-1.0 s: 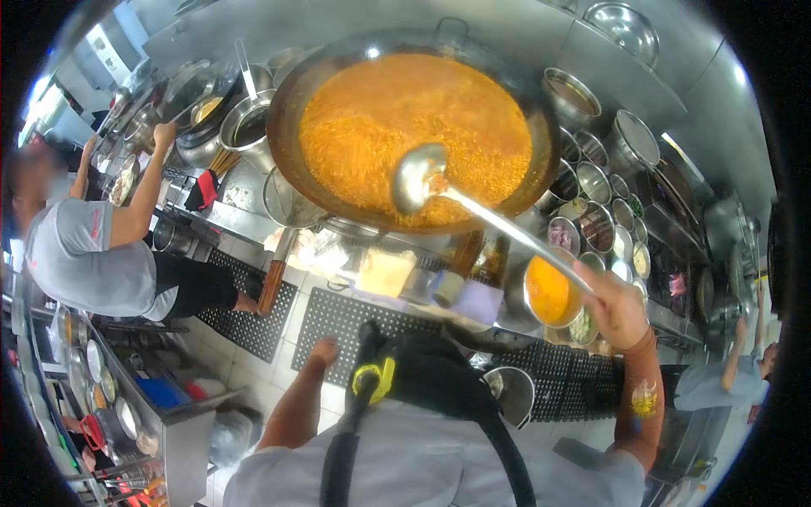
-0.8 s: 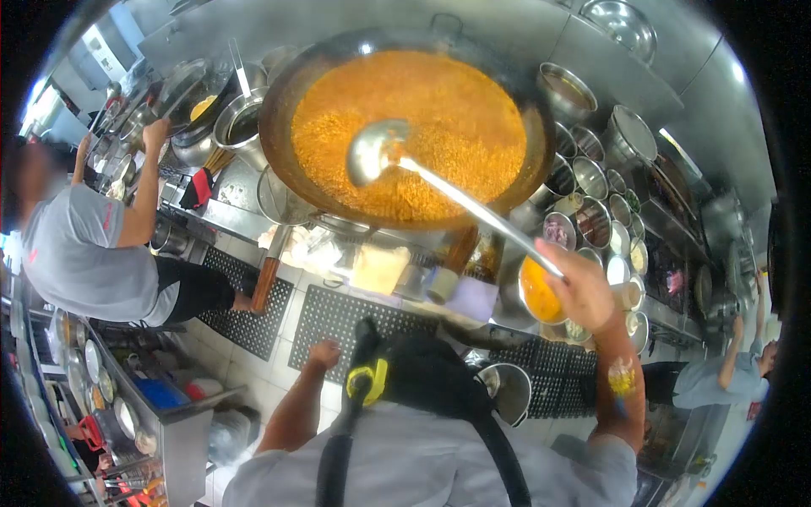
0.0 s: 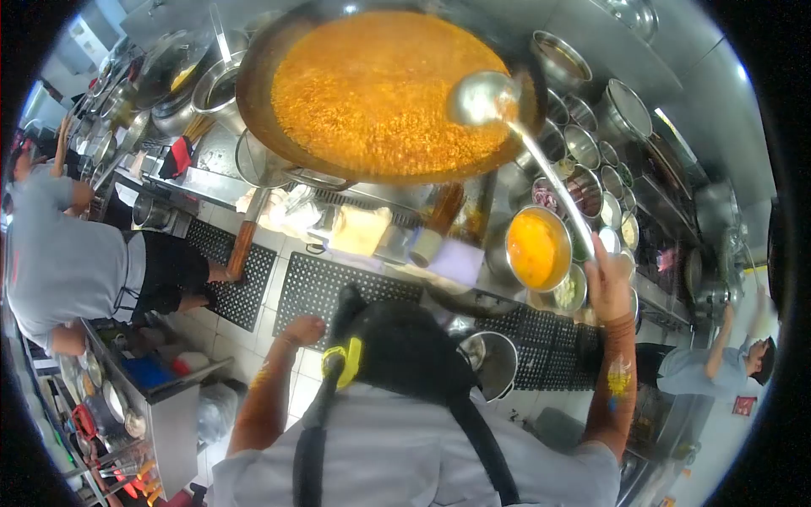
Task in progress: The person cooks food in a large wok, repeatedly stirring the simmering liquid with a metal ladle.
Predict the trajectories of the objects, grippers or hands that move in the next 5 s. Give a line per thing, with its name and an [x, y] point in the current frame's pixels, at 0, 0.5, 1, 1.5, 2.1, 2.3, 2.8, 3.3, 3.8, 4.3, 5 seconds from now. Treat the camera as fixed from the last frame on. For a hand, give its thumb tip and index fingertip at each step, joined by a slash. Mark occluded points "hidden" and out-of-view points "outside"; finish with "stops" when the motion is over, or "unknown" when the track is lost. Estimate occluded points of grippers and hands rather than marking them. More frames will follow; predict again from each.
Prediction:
long-handled metal ladle: [539, 158] [525, 204] [520, 119] [442, 188] [512, 121] [491, 135] [481, 113] [466, 51] [412, 27] [347, 45] [302, 110]
left hand: [322, 328]/[321, 328] [326, 294]/[330, 294] [314, 211]/[324, 182] [324, 210]/[333, 185] [323, 209]/[335, 186] [324, 208]/[334, 186] [328, 207]/[341, 189] stops
right hand: [591, 269]/[594, 237] [603, 335]/[606, 296] [530, 221]/[548, 181] [403, 300]/[450, 264] [492, 176]/[522, 155] [467, 215]/[501, 189] [449, 197]/[483, 170] [447, 81]/[458, 70] [412, 51]/[417, 46] [362, 58]/[363, 60] [361, 153]/[347, 147]

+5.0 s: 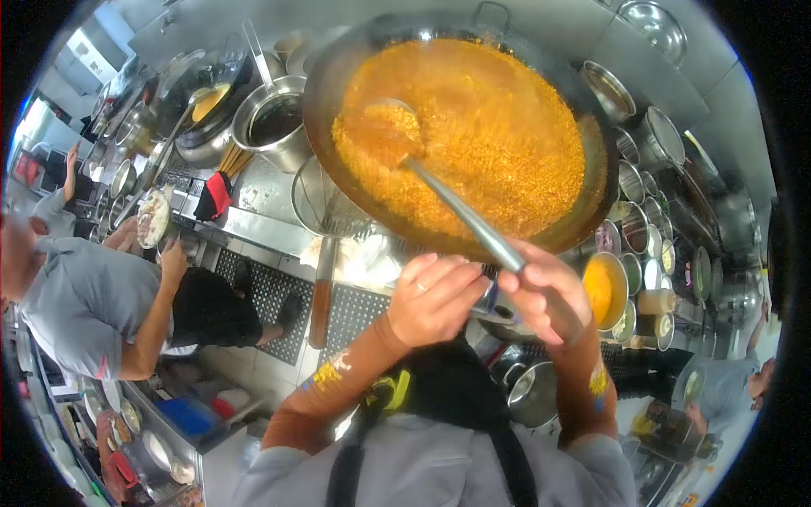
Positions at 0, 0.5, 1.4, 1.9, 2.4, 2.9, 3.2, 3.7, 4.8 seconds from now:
long-handled metal ladle: [441, 190] [466, 220] [557, 99] [510, 73] [440, 90] [453, 186] [532, 137] [539, 69] [587, 263]
right hand: [533, 264]/[492, 237] [563, 325]/[528, 284] [574, 179]/[577, 144] [525, 118]/[523, 91] [489, 160]/[477, 121] [552, 296]/[532, 244] [609, 256]/[596, 204] [585, 129]/[575, 98] [568, 377]/[592, 331]

